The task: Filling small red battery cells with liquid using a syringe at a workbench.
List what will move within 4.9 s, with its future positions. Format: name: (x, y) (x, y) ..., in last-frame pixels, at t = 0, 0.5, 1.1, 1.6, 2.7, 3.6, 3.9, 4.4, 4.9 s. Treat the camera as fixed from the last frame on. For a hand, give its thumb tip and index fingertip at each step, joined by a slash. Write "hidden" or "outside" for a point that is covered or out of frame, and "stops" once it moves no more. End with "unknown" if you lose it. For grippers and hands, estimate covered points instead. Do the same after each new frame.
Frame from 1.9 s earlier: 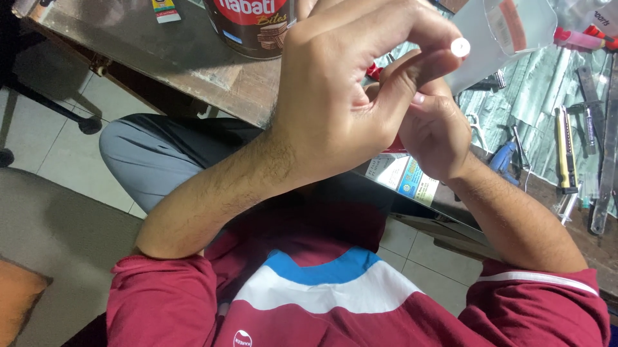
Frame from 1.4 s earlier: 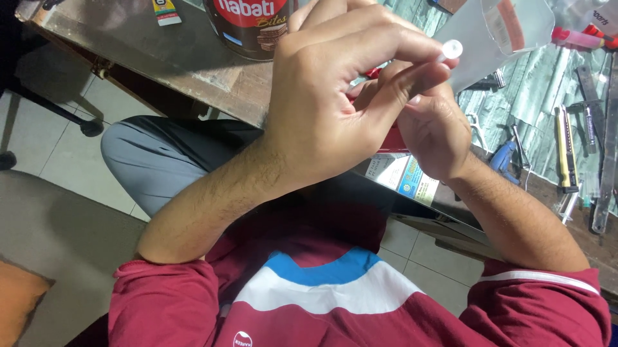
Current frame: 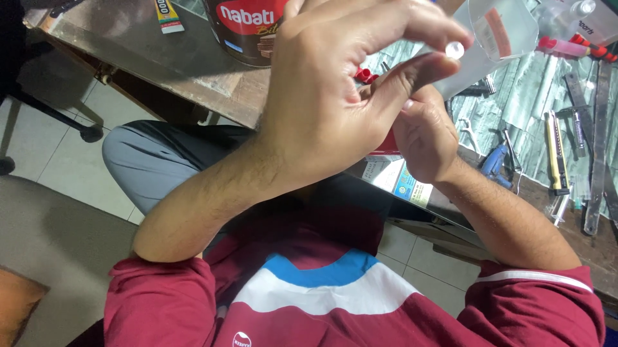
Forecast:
white plastic syringe: (450, 55) (421, 71) (409, 84) (511, 4) outside outside outside outside outside
left hand: (451, 50)/(450, 52) (412, 71)/(415, 58) (224, 40)/(217, 18) (170, 124)/(148, 135) (194, 109)/(173, 127) stops
right hand: (404, 104)/(377, 103) (402, 108)/(382, 98) (396, 104)/(376, 106) (514, 36)/(507, 31) unknown

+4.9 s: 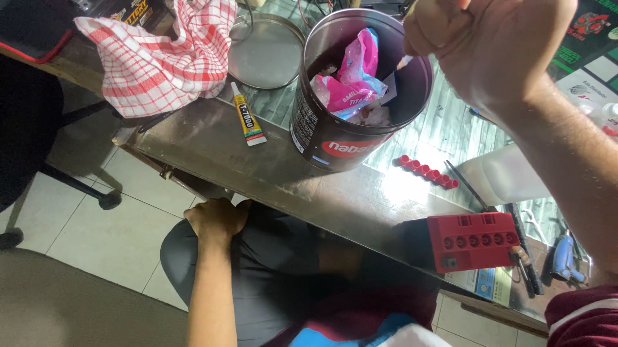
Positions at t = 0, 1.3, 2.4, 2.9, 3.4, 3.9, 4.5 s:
white plastic syringe: (410, 56) (435, 92) hidden outside (422, 62) (419, 56) (453, 35)
right hand: outside/(472, 14) (465, 68)/(427, 113) outside outside (467, 2)/(435, 30) (442, 19)/(409, 50) (486, 28)/(440, 55)

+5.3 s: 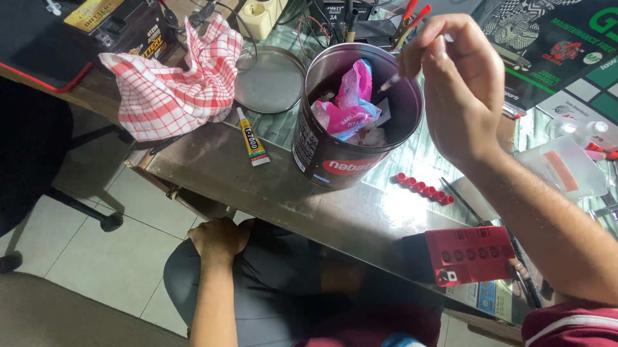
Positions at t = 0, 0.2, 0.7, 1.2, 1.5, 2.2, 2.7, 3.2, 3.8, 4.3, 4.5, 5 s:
white plastic syringe: (406, 69) (395, 62) (391, 70) (396, 94) (392, 102) (347, 95) (351, 95) (344, 89) (371, 80) (389, 79) (405, 69) (406, 85)
brown Nabati tin: (357, 116) (357, 116) (357, 116) (352, 135) (345, 139) stops
pink and blue plastic wrapper: (348, 103) (348, 103) (348, 103) (348, 103) (348, 103) (325, 132) (319, 131) (328, 128) (330, 126) (335, 122) (344, 118) (350, 148)
right hand: (432, 44)/(421, 46) (417, 32)/(406, 37) (402, 34)/(391, 44) (415, 62)/(401, 63) (411, 72)/(396, 68) (338, 83)/(334, 91) (336, 96)/(335, 100) (336, 77)/(327, 83) (381, 36)/(382, 54) (417, 29)/(414, 34) (438, 23)/(434, 19) (443, 44)/(435, 41)

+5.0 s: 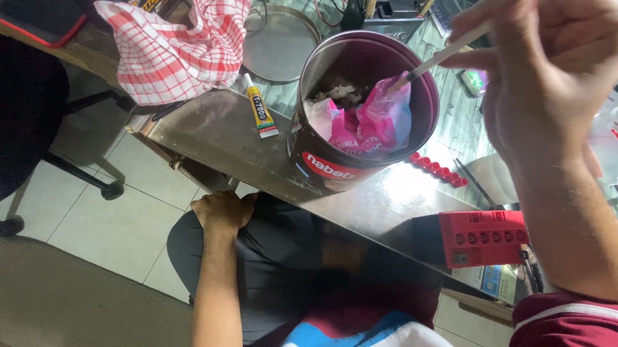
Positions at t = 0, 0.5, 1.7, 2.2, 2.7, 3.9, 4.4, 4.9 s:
white plastic syringe: (449, 50) (441, 85) (429, 53) (399, 52) (407, 26) (382, 42) (397, 28) (384, 51)
left hand: (258, 193)/(229, 203) (258, 193)/(230, 205) (259, 193)/(230, 204) (257, 191)/(232, 205) (255, 193)/(233, 208) (246, 197)/(237, 188) (246, 194)/(238, 199) (247, 192)/(237, 200)
right hand: outside (463, 48)/(450, 48) (476, 5)/(460, 19) outside/(449, 16) outside/(413, 11) (471, 19)/(463, 15) outside (467, 12)/(445, 23)

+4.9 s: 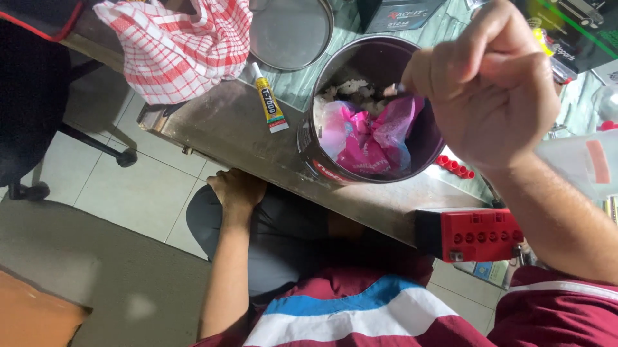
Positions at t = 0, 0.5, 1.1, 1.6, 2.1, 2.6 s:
white plastic syringe: (400, 89) (487, 177) (570, 261) (567, 271) (537, 264) (530, 253)
left hand: (258, 177)/(248, 182) (277, 183)/(245, 187) (426, 306)/(414, 288) (473, 270)/(488, 262) (506, 262)/(503, 257) (516, 264)/(506, 263)
right hand: (491, 59)/(467, 70) outside (589, 266)/(600, 252) (581, 277)/(588, 262) (540, 266)/(548, 253) (512, 249)/(544, 242)

